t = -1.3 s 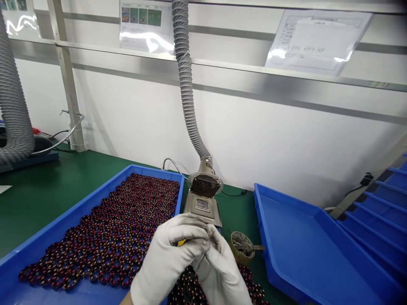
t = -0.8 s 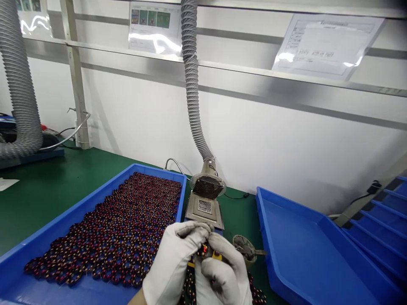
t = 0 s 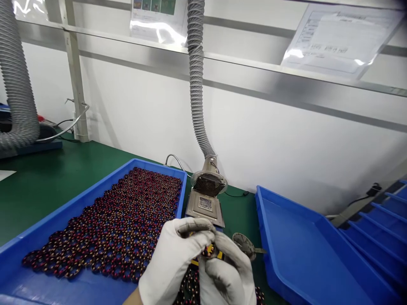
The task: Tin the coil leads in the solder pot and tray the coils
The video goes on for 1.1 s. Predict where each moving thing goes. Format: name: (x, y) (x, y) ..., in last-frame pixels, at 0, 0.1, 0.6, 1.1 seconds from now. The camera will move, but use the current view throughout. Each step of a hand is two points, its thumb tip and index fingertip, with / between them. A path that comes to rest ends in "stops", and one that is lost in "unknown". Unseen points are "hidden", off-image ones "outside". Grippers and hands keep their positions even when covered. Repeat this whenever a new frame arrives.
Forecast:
copper-wound ring coil: (209, 251) (205, 248) (211, 247) (202, 247)
left hand: (217, 236)/(213, 223) (202, 225)/(197, 218) (209, 231)/(205, 224) (201, 222)/(205, 221)

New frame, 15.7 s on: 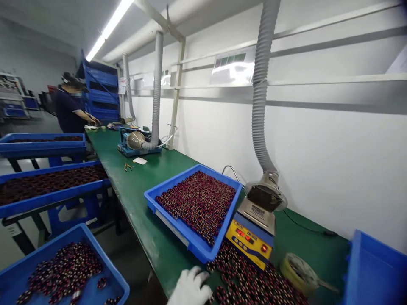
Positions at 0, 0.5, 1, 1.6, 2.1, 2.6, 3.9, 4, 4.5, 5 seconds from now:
copper-wound ring coil: hidden hidden (297, 222) (274, 219) (269, 216) (268, 215) (261, 214) (261, 216) (259, 217) (264, 219)

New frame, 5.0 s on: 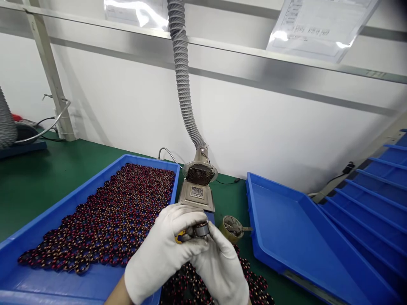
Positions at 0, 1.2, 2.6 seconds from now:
left hand: (202, 238)/(208, 219) (193, 230)/(200, 233) (196, 219)/(194, 209)
right hand: (208, 223)/(202, 215) (204, 231)/(198, 217) (195, 242)/(201, 239)

